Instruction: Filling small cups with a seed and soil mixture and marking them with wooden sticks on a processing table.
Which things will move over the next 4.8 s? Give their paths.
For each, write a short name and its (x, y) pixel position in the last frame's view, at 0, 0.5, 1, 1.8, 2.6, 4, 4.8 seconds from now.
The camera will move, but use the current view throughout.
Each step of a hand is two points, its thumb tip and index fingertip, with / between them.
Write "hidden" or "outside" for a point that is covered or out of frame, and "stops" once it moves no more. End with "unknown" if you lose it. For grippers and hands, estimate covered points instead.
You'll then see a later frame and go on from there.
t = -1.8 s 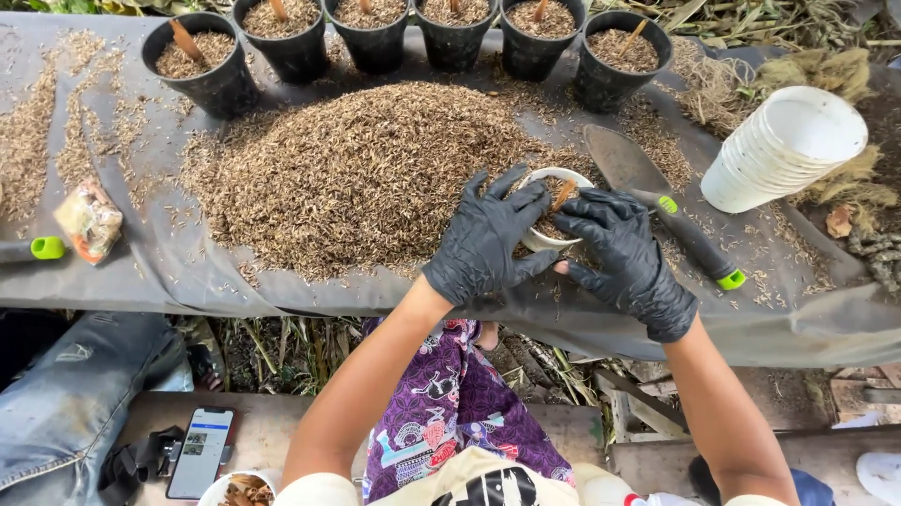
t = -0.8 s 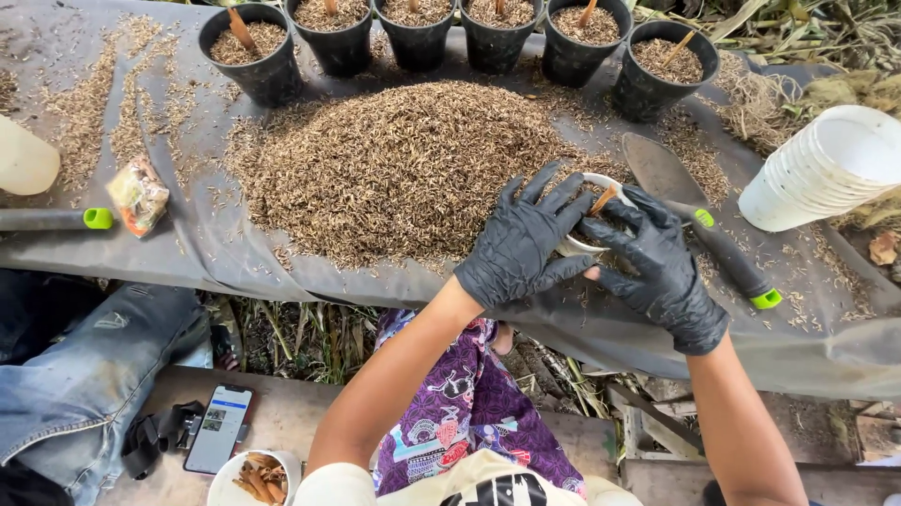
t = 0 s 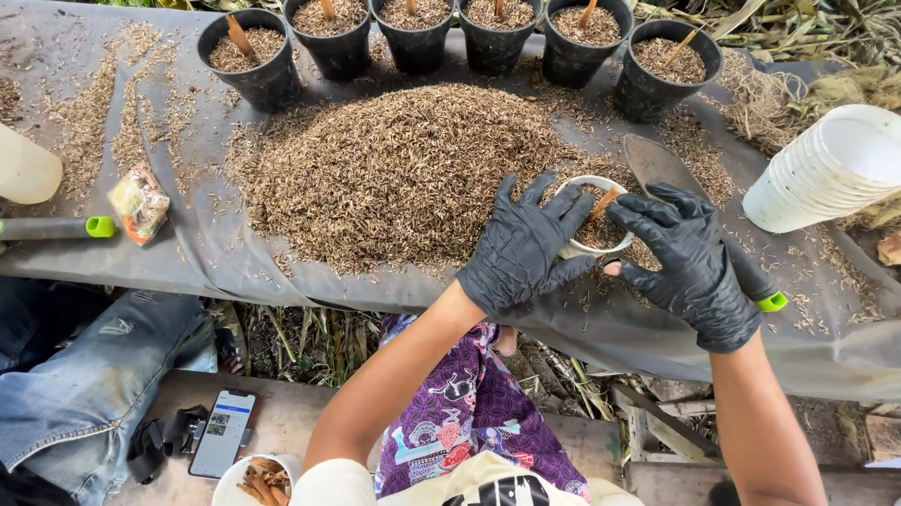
left hand: (593, 262)/(592, 196) (598, 265)/(597, 198) (605, 270)/(604, 194) (608, 275)/(611, 193) (602, 270)/(607, 194) (588, 267)/(586, 205) (587, 247)/(575, 219)
right hand: (604, 264)/(608, 208) (591, 269)/(597, 204) (583, 269)/(589, 200) (584, 270)/(590, 202) (585, 264)/(597, 203) (585, 263)/(608, 198) (598, 263)/(615, 233)

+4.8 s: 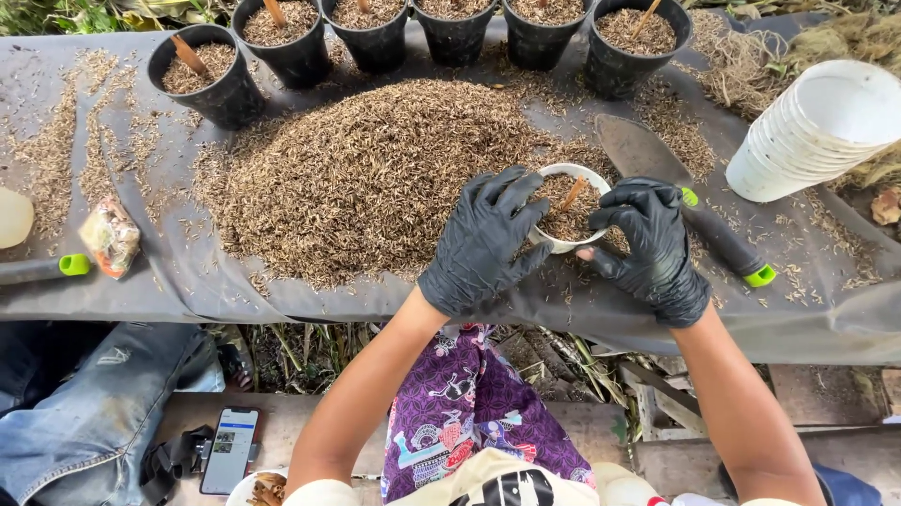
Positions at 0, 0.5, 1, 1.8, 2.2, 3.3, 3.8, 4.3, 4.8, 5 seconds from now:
white cup filled with soil mix and a wooden stick: (566, 209) (569, 208) (567, 205) (568, 205) (565, 207) (576, 208) (376, 237) (251, 275) (189, 269) (197, 261)
garden trowel with gray and green handle: (684, 195) (684, 195) (684, 195) (684, 195) (684, 195) (680, 196) (683, 196) (697, 206) (693, 207) (642, 202)
left hand: (559, 238)/(546, 210) (564, 255)/(563, 177) (579, 258)/(578, 176) (579, 256)/(580, 183) (558, 254)/(563, 191) (604, 253)/(545, 142) (423, 281)/(331, 191) (293, 289)/(184, 253) (237, 268)/(100, 271) (244, 260)/(106, 266)
right hand: (575, 252)/(590, 220) (572, 254)/(590, 219) (566, 257)/(576, 198) (561, 258)/(572, 190) (568, 256)/(584, 188) (684, 251)/(685, 202) (729, 241)/(727, 193) (762, 253)/(741, 204) (756, 243)/(733, 202) (691, 230)/(684, 194)

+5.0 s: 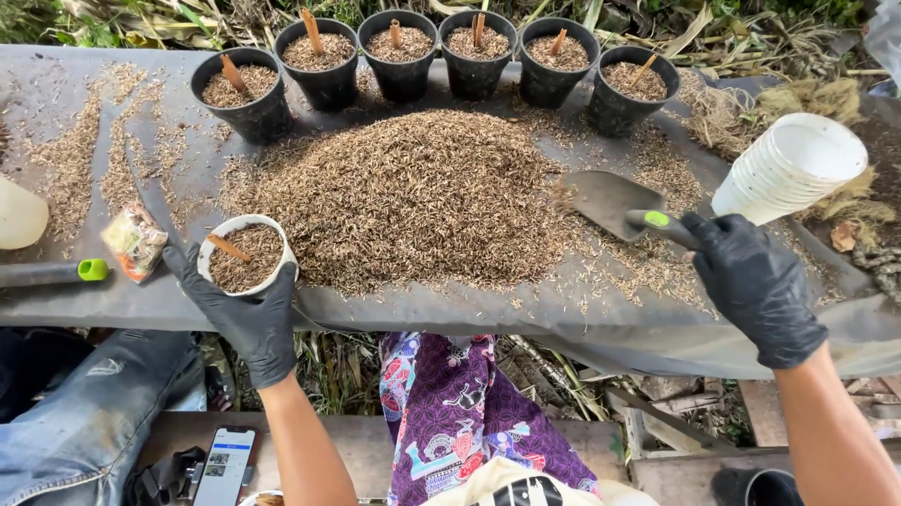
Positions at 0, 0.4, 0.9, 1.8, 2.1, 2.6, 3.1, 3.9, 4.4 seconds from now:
white cup filled with soil mix and a wooden stick: (246, 256) (251, 256) (258, 254) (403, 199) (427, 185) (466, 180) (478, 183) (500, 170) (496, 179)
garden trowel with gray and green handle: (649, 218) (600, 184) (599, 185) (605, 193) (626, 191) (636, 195) (652, 169) (628, 153) (631, 179)
left hand: (287, 258)/(164, 254) (290, 257)/(161, 260) (294, 256)/(167, 253) (433, 232)/(337, 171) (457, 215)/(363, 146) (494, 206)/(428, 151) (503, 211)/(440, 153) (530, 195)/(452, 134) (520, 209)/(457, 139)
right hand: (696, 241)/(690, 209) (651, 199)/(638, 169) (642, 203)/(633, 171) (645, 228)/(636, 188) (670, 223)/(662, 183) (684, 224)/(674, 189) (701, 208)/(699, 160) (714, 161)/(667, 138) (670, 208)/(672, 171)

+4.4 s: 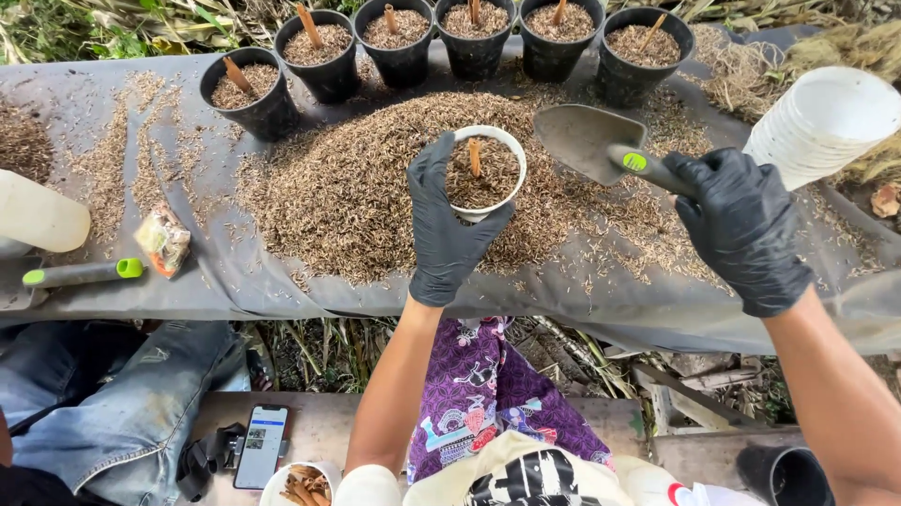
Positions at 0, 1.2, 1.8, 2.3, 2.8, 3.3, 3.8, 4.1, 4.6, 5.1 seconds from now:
white cup filled with soil mix and a wooden stick: (481, 171) (518, 279) (518, 289) (519, 270) (498, 261) (476, 246) (482, 246) (484, 236) (493, 242) (491, 245)
garden trowel with gray and green handle: (629, 160) (598, 171) stops
left hand: (510, 200)/(440, 134) (524, 326)/(460, 195) (529, 372)/(477, 206) (529, 333)/(469, 200) (512, 312)/(439, 198) (499, 292)/(428, 201) (497, 289)/(431, 202) (505, 283)/(445, 189) (517, 288)/(456, 197) (531, 303)/(464, 203)
right hand: (674, 189)/(673, 150) (511, 249)/(476, 245) (508, 266)/(484, 245) (526, 228)/(518, 223) (572, 212)/(570, 215) (596, 365)/(573, 339) (606, 360)/(593, 342) (594, 358)/(581, 348) (571, 291)/(550, 249) (525, 313)/(500, 258)

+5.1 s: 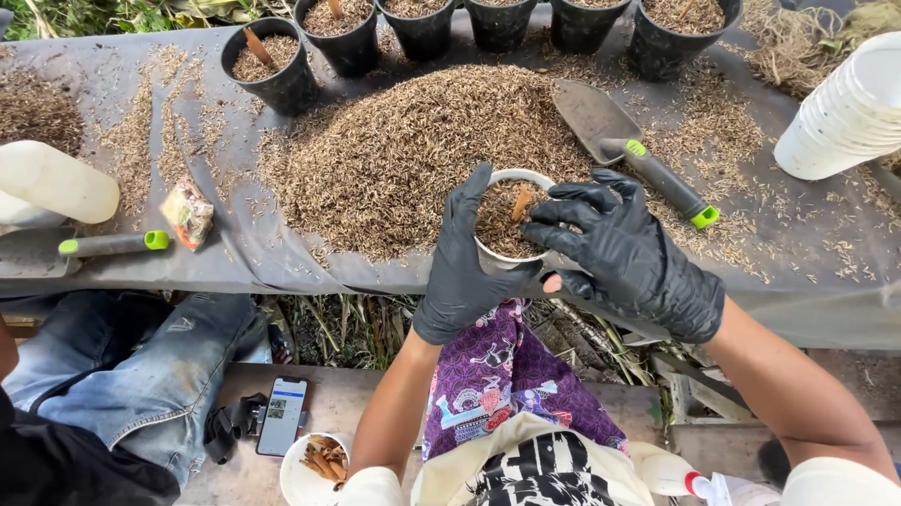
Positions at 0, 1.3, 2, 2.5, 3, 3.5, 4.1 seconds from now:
white cup filled with soil mix and a wooden stick: (514, 218) (522, 241) (516, 245) (518, 245) (514, 239) (538, 220) (586, 162)
left hand: (554, 279)/(487, 173) (551, 278)/(490, 186) (544, 287)/(512, 230) (545, 284)/(512, 232) (548, 281)/(501, 222) (556, 268)/(500, 185) (591, 220)/(542, 139)
right hand: (547, 288)/(522, 232) (545, 313)/(514, 249) (557, 310)/(528, 248) (563, 322)/(526, 241) (556, 300)/(535, 246) (553, 265)/(558, 190) (594, 207)/(622, 161)

